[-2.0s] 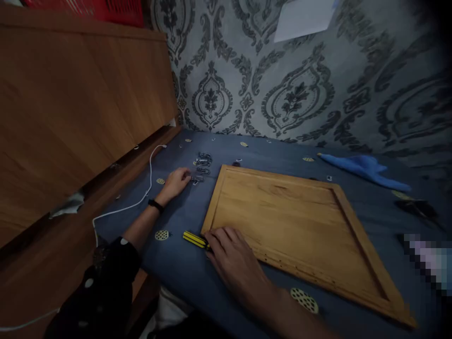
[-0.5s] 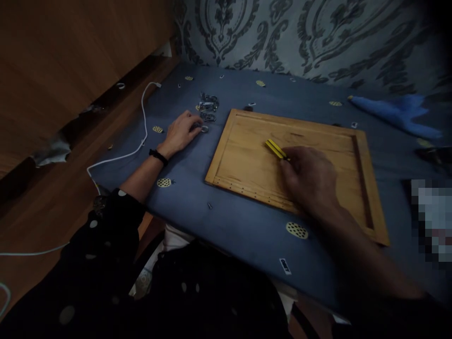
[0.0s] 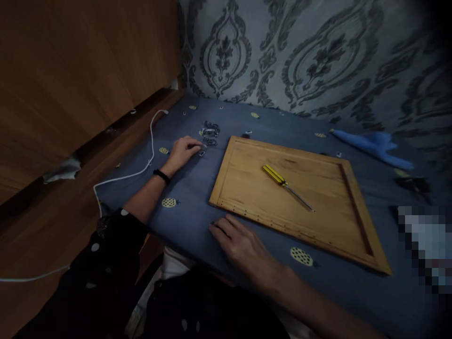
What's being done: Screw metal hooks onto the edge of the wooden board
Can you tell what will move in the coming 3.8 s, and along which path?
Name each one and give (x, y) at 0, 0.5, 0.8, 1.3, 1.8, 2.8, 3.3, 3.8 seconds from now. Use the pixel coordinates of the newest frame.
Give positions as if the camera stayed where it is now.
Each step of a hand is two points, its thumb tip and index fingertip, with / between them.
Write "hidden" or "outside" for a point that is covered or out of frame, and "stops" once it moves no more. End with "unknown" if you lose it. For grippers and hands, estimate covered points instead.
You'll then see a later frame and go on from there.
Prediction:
silver metal hook: (201, 145) (192, 139) (197, 144) (209, 156) (222, 177) (237, 178) (263, 185) (266, 191)
left hand: (199, 148)/(202, 147) (195, 139)/(195, 139) (195, 140)/(194, 140) (216, 157)/(211, 159) (226, 178)/(225, 179) (239, 178)/(238, 179) (277, 178)/(266, 175) (272, 172)/(267, 179)
right hand: (219, 234)/(206, 233) (206, 154)/(209, 147) (232, 171)/(230, 169) (240, 218)/(230, 214) (279, 231)/(272, 221) (287, 226)/(279, 220) (292, 186)/(289, 184) (268, 194)/(265, 200)

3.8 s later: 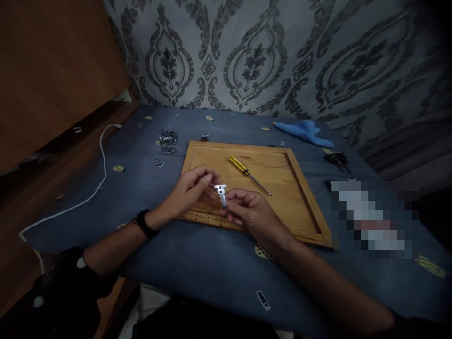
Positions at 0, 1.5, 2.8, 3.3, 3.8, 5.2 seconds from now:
silver metal hook: (221, 194) (228, 191) (212, 175) (206, 191) (191, 188) (201, 188)
left hand: (218, 177)/(219, 182) (227, 208)/(221, 187) (214, 192)/(212, 169) (207, 206)/(208, 186) (193, 201)/(193, 182) (201, 202)/(201, 183)
right hand: (218, 199)/(222, 203) (223, 196)/(228, 201) (203, 181)/(212, 187) (198, 194)/(206, 200) (204, 199)/(205, 206) (199, 186)/(200, 182)

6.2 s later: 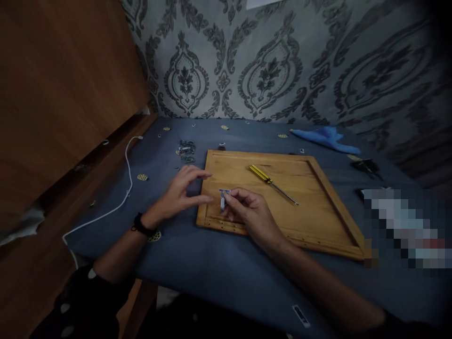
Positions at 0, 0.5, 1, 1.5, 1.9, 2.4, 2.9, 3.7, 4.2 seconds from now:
silver metal hook: (224, 197) (219, 205) (202, 196) (210, 213) (219, 195) (208, 200) (212, 215) stops
left hand: (213, 198)/(211, 177) (221, 220)/(220, 196) (207, 210)/(203, 189) (212, 225)/(210, 204) (221, 209)/(219, 189) (210, 214)/(208, 195) (213, 227)/(213, 209) (217, 231)/(215, 209) (217, 231)/(215, 209)
right hand: (222, 194)/(223, 204) (217, 200)/(219, 209) (224, 219)/(223, 216) (227, 224)/(222, 221) (228, 219)/(223, 216) (228, 220)/(224, 215) (227, 224)/(217, 215) (228, 222)/(215, 215) (234, 221)/(218, 216)

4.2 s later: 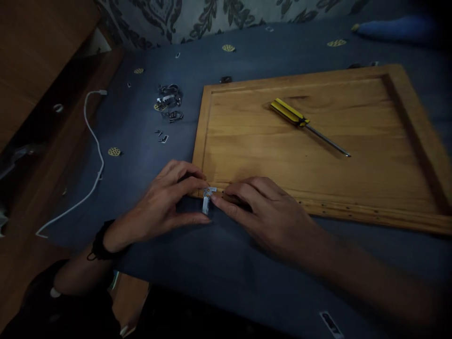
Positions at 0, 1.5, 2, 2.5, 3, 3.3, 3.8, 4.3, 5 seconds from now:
left hand: (212, 220)/(210, 189) (201, 217)/(205, 187) (204, 217)/(206, 185) (203, 215)/(205, 185) (203, 215)/(206, 185) (205, 217)/(206, 186) (209, 218)/(208, 185) stops

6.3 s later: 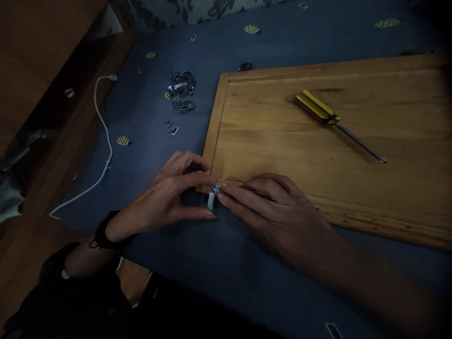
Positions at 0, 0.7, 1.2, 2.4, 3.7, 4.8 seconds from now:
left hand: (218, 217)/(221, 185) (217, 218)/(218, 187) (216, 216)/(218, 185) (170, 138)/(170, 139) (157, 131)/(163, 135) (217, 187)/(214, 184)
right hand: (243, 208)/(219, 194) (236, 212)/(215, 196) (239, 209)/(215, 199) stops

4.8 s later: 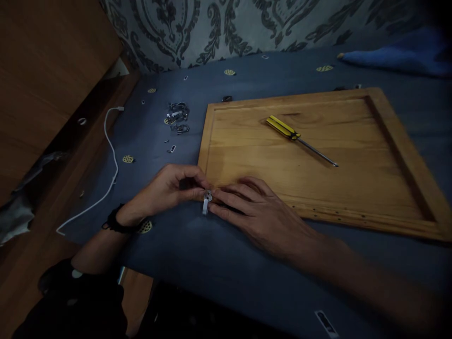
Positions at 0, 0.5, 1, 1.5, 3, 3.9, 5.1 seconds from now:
yellow-handled screwdriver: (297, 138) (297, 138) (297, 138) (297, 138) (297, 138) (297, 138) (239, 145)
left hand: (210, 193)/(208, 191) (205, 188)/(204, 189) (209, 190)/(211, 193) (211, 193)/(212, 194) (211, 218)/(213, 194) stops
right hand: (227, 210)/(209, 206) (227, 210)/(209, 205) (228, 211)/(207, 205) (228, 211)/(208, 206) (231, 211)/(210, 208) (232, 211)/(210, 207) (226, 146)/(237, 137)

